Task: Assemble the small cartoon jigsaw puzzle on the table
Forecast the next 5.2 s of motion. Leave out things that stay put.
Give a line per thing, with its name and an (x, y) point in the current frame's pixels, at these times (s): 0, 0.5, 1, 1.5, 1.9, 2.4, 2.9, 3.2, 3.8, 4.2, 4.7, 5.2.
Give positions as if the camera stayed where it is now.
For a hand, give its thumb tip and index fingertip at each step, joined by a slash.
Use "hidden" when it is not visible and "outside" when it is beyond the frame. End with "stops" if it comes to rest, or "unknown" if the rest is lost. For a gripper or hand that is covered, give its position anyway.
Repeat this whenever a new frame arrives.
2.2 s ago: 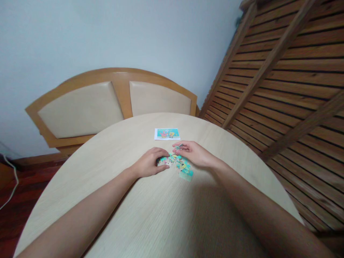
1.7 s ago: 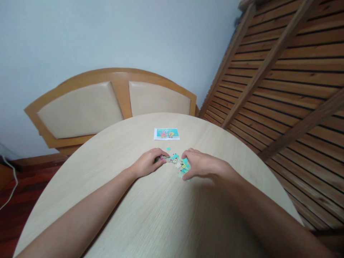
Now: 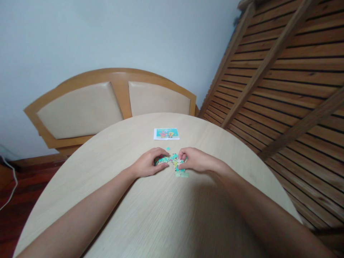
left hand: (168, 165)/(170, 157) (166, 163)/(169, 158) (165, 157)/(168, 155) (165, 161)/(169, 156) (161, 154)/(166, 151) (166, 163)/(169, 160) (164, 159)/(168, 158) (162, 154)/(165, 152) (152, 166)/(152, 161) (151, 165)/(159, 158) (156, 170)/(158, 164) (156, 169)/(159, 166)
right hand: (179, 169)/(178, 162) (173, 155)/(173, 155) (174, 169)/(174, 152) (180, 165)/(179, 162) (181, 162)/(181, 156) (183, 177)/(182, 164) (182, 165)/(180, 163) (186, 176)/(185, 168) (187, 174)/(191, 174) (178, 160)/(178, 161) (175, 166)/(173, 159) (178, 155)/(175, 154)

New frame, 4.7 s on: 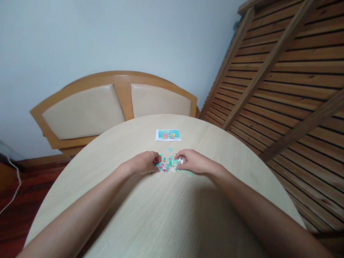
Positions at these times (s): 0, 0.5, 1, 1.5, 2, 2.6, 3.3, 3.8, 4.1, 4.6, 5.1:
left hand: (158, 171)/(160, 165) (158, 169)/(161, 167) (161, 159)/(160, 159) (168, 155)/(167, 158) (170, 154)/(168, 157) (166, 153)/(164, 155) (162, 161)/(162, 163) (166, 162)/(167, 160) (165, 163)/(166, 160) (169, 165)/(171, 161) (165, 155)/(166, 156)
right hand: (177, 167)/(174, 160) (180, 156)/(177, 155) (179, 152)/(178, 155) (171, 156)/(170, 155) (170, 159)/(171, 155) (169, 156)/(174, 154) (175, 165)/(175, 157) (176, 164)/(173, 161) (184, 155)/(177, 153) (172, 169)/(171, 157) (177, 154)/(175, 157)

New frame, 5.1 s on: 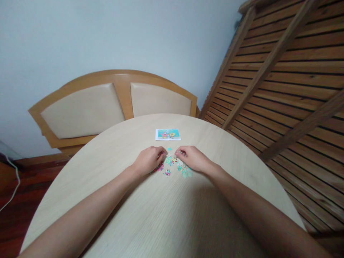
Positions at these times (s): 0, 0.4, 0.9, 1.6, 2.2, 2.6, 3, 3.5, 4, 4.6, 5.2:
left hand: (165, 154)/(166, 155) (168, 165)/(169, 161) (164, 157)/(168, 157) (169, 165)/(170, 163) (171, 161)/(169, 162) (171, 157)/(169, 160) (170, 159)/(169, 162) (159, 168)/(162, 162) (167, 157)/(168, 154) (171, 154)/(169, 157) (169, 153)/(169, 155)
right hand: (176, 154)/(174, 156) (179, 153)/(176, 156) (183, 154)/(180, 154) (179, 162)/(177, 157) (171, 162)/(172, 162) (172, 155)/(172, 158) (176, 155)/(177, 158) (185, 167)/(181, 162) (178, 157)/(177, 155) (169, 157)/(170, 152) (171, 156)/(170, 152)

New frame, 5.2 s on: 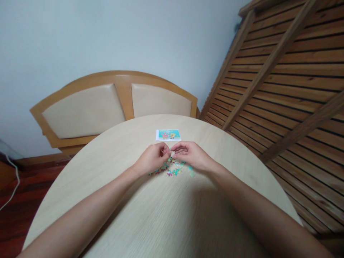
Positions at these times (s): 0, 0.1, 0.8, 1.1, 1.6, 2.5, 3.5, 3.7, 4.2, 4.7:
bunch of small cartoon jigsaw puzzle pieces: (172, 166) (172, 165) (173, 165) (174, 167) (174, 166) (164, 164) stops
left hand: (170, 153)/(169, 156) (170, 153)/(169, 156) (168, 153)/(168, 154) (172, 157)/(171, 159) (171, 156)/(171, 152) (151, 168)/(156, 163) (162, 166)/(159, 164) (162, 167)/(158, 166) (156, 171)/(158, 165) (151, 160)/(154, 160)
right hand: (171, 157)/(170, 152) (171, 156)/(171, 152) (172, 150)/(171, 149) (176, 153)/(173, 153) (176, 157)/(173, 158) (174, 160)/(171, 160) (163, 170)/(164, 170) (163, 171)/(164, 171) (167, 168)/(165, 164) (178, 156)/(173, 155)

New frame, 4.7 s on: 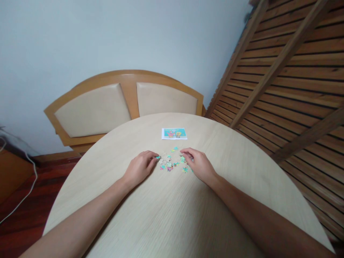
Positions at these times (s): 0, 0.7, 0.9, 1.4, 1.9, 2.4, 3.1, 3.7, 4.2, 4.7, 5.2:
bunch of small cartoon jigsaw puzzle pieces: (170, 163) (172, 168) (175, 169) (178, 168) (180, 168) (180, 169) (181, 167) (180, 168) (175, 169) (175, 168) (174, 173)
left hand: (157, 159)/(160, 158) (163, 168)/(165, 160) (168, 174)/(171, 163) (169, 176)/(172, 163) (177, 193)/(186, 178) (175, 187)/(186, 177) (178, 196)/(188, 178) (177, 188)/(186, 177) (167, 176)/(170, 159) (169, 170)/(170, 155) (168, 165)/(169, 155)
right hand: (184, 154)/(179, 153) (178, 157)/(173, 157) (189, 142)/(184, 142) (191, 164)/(189, 163) (192, 168)/(187, 169) (187, 167)/(185, 167) (186, 174)/(185, 169) (184, 172)/(183, 171) (184, 182)/(181, 154) (176, 188)/(176, 152) (175, 195)/(168, 159)

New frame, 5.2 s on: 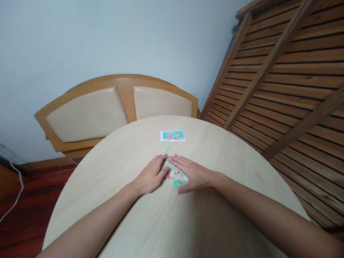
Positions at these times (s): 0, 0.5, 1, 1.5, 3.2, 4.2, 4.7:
bunch of small cartoon jigsaw puzzle pieces: (175, 173) (159, 164) (129, 157) (126, 160) (128, 157) stops
left hand: (169, 166)/(169, 156) (151, 148)/(156, 146) (116, 137)/(129, 138) (152, 158)/(148, 148) (172, 160)/(172, 152) stops
right hand: (177, 195)/(168, 161) (153, 179)/(153, 154) (124, 164)/(125, 154) (164, 141)/(160, 145) unknown

